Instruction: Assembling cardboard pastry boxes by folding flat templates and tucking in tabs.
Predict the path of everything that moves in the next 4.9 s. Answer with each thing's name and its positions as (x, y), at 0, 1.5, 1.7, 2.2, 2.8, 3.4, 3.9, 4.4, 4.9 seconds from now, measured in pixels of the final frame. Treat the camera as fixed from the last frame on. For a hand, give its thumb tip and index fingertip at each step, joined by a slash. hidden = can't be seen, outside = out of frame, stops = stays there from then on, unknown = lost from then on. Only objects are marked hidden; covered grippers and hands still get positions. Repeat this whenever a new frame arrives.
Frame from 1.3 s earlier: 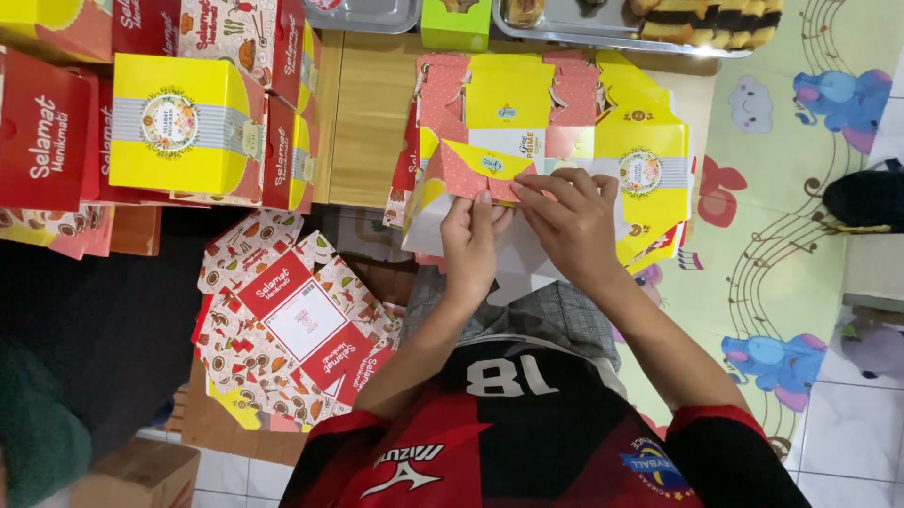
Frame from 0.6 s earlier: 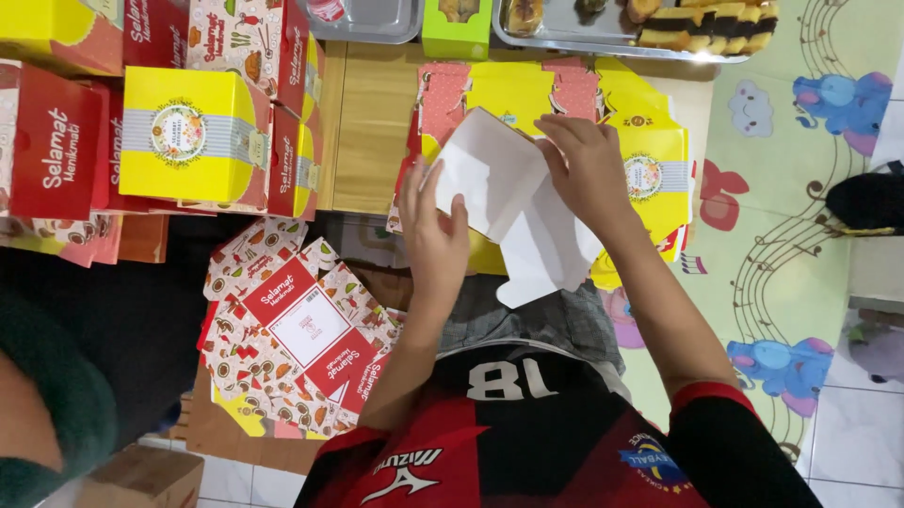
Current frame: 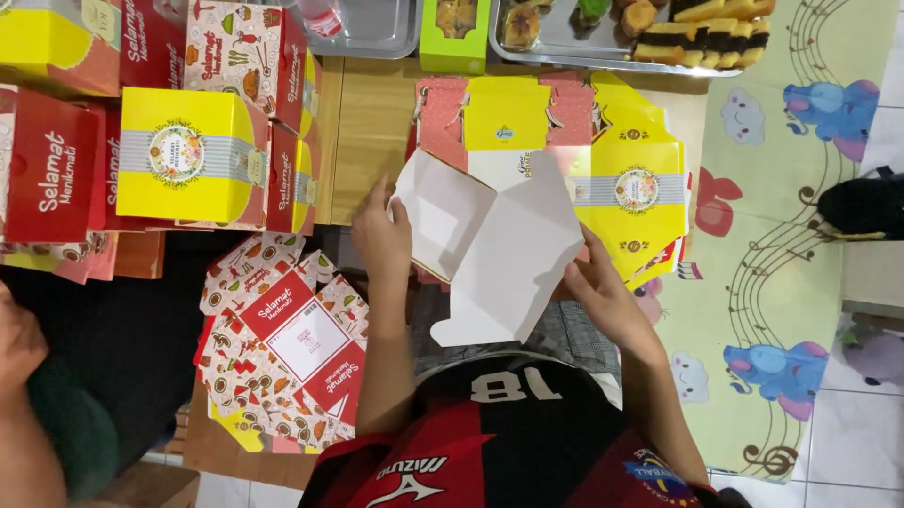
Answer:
yellow and pink pastry box: (480, 233) (532, 194) (532, 191) (528, 196) stops
left hand: (397, 203)/(387, 176) (473, 161)/(476, 150) (484, 213)/(474, 175) (491, 221)/(467, 182) (487, 222)/(464, 184) (501, 250)/(485, 190) (507, 257)/(486, 200) (505, 239)/(490, 192) (504, 246)/(505, 209)
right hand: (553, 260)/(563, 222) (613, 174)/(610, 162) (571, 203)/(586, 183) (566, 215)/(587, 187) (561, 217)/(582, 188) (565, 243)/(580, 199) (561, 249)/(574, 207) stops

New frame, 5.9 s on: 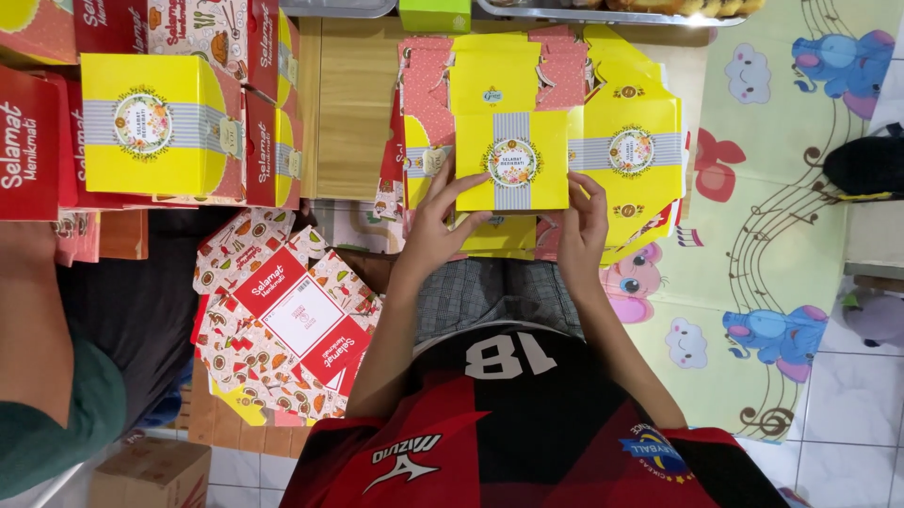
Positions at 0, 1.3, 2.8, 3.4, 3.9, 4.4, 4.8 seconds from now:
yellow and pink pastry box: (511, 162) (519, 157) (519, 142) (518, 144) (510, 151) (513, 153) (515, 158)
left hand: (487, 211)/(487, 174) (481, 208)/(489, 165) (478, 199)/(459, 171) (468, 190)/(457, 171) (458, 195)/(444, 150) (459, 207)/(462, 168) (470, 205)/(465, 173)
right hand: (565, 208)/(570, 172) (528, 209)/(535, 180) (533, 191)/(528, 175) (522, 193)/(517, 176) (514, 199)/(508, 183) (545, 200)/(533, 177) (558, 200)/(545, 180)

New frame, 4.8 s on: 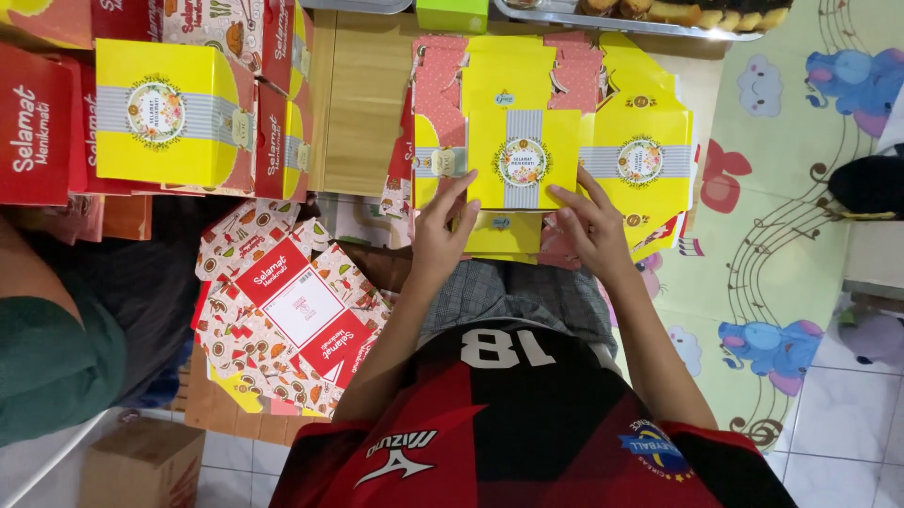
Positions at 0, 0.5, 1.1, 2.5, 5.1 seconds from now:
yellow and pink pastry box: (523, 161) (519, 164) (409, 69) outside outside
yellow and pink pastry box: (588, 158) (588, 158) (588, 158) (531, 143) (545, 132)
left hand: (476, 207)/(472, 175) (479, 202)/(465, 173) (394, 181)/(390, 158) (431, 182)/(411, 156) (444, 175)/(423, 143)
right hand: (564, 205)/(552, 185) (565, 203)/(580, 168) (457, 104)/(468, 79) (621, 170)/(644, 154) outside

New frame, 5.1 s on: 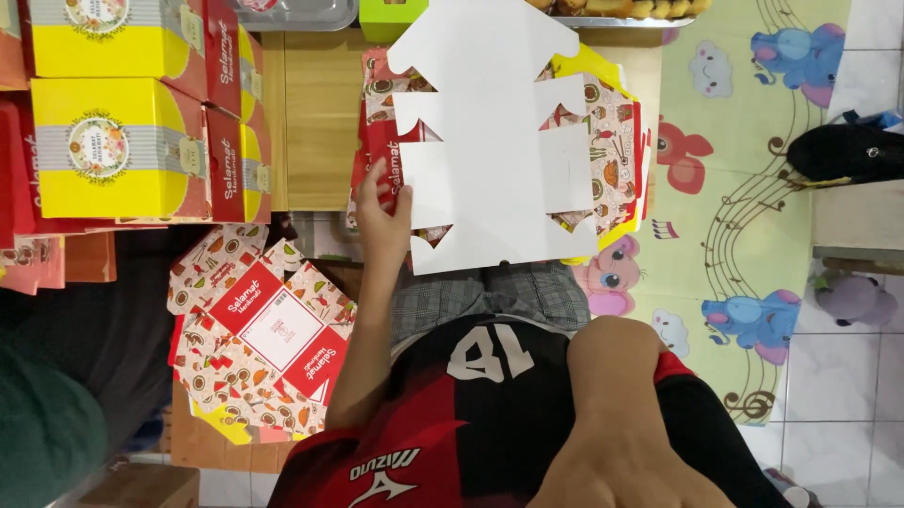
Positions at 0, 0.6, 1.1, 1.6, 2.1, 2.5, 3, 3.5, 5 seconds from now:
yellow and pink pastry box: (492, 141) (490, 139) (499, 118) (495, 116) (502, 121) (498, 116) (502, 114) (510, 116) (511, 108)
left hand: (406, 187)/(381, 157) (421, 248)/(397, 228) (427, 224)/(402, 204) (406, 165)/(391, 139) (480, 188)/(480, 161) (489, 207)/(485, 173) (422, 242)/(396, 207) (459, 206)/(453, 190) (461, 163)/(449, 162)
right hand: outside (584, 244)/(600, 222) (575, 233)/(606, 203) (422, 253)/(426, 205) (457, 218)/(488, 174) (487, 177)/(499, 156) (487, 170)/(489, 154) (485, 172)/(503, 133) (492, 182)/(486, 160)

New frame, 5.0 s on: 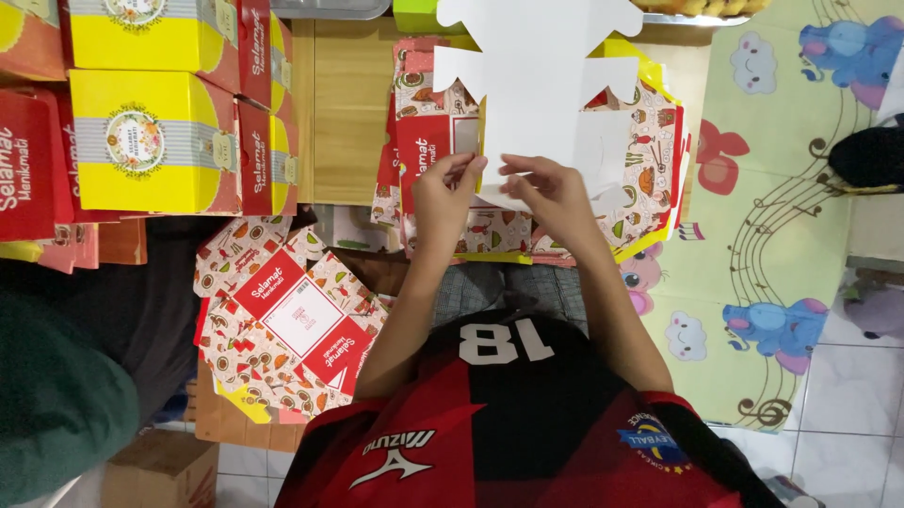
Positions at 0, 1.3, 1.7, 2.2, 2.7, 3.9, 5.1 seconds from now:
yellow and pink pastry box: (540, 104) (490, 96) (503, 95) (506, 89) (508, 86) (508, 84) (508, 94)
left hand: (484, 159)/(472, 157) (513, 210)/(502, 174) (488, 232)/(494, 214) (470, 186)/(465, 173) (476, 184)/(475, 172) (479, 167)/(479, 160) (486, 178)/(484, 176)
right hand: (515, 179)/(509, 157) (509, 134)/(504, 125) (490, 134)/(483, 113) (503, 131)/(495, 124) (507, 135)/(505, 140) (606, 153)/(576, 139) (515, 149)/(518, 146)

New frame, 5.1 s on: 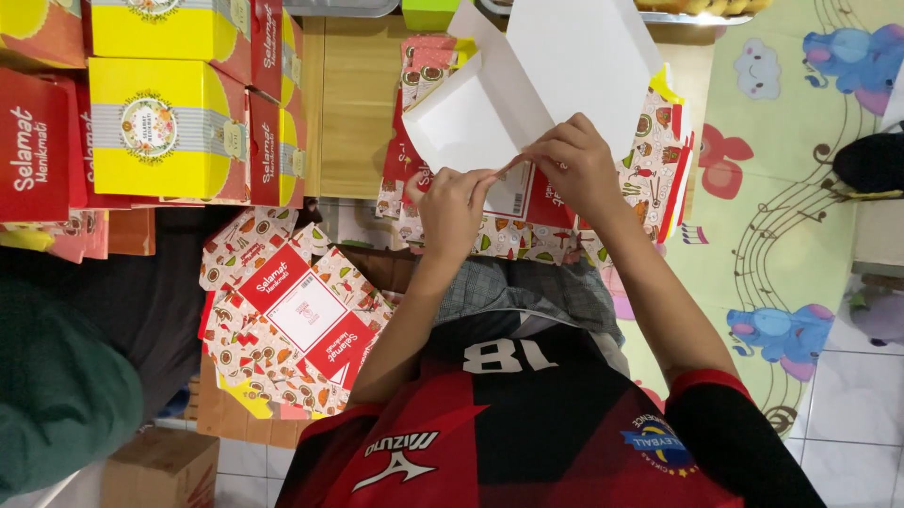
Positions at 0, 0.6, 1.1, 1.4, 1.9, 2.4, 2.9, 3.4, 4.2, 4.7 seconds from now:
yellow and pink pastry box: (520, 96) (518, 97) (515, 99) (513, 98) (498, 95) (479, 93) (507, 113) (492, 110) (487, 132) (474, 111)
left hand: (497, 178)/(494, 177) (498, 181)/(497, 175) (494, 174)/(495, 168) (493, 173)/(492, 169) (507, 209)/(513, 184) (357, 85)/(365, 70) (438, 132)/(437, 87) (456, 141)/(454, 133) (470, 154)/(459, 148) (464, 147)/(454, 149)
right hand: (526, 151)/(528, 148) (518, 161)/(520, 159) (518, 166)/(509, 163) (510, 188)/(498, 158) (545, 195)/(526, 163) (433, 203)/(431, 175) (454, 188)/(458, 155) (516, 185)/(504, 167) (522, 190)/(511, 176) (518, 170)/(519, 157)

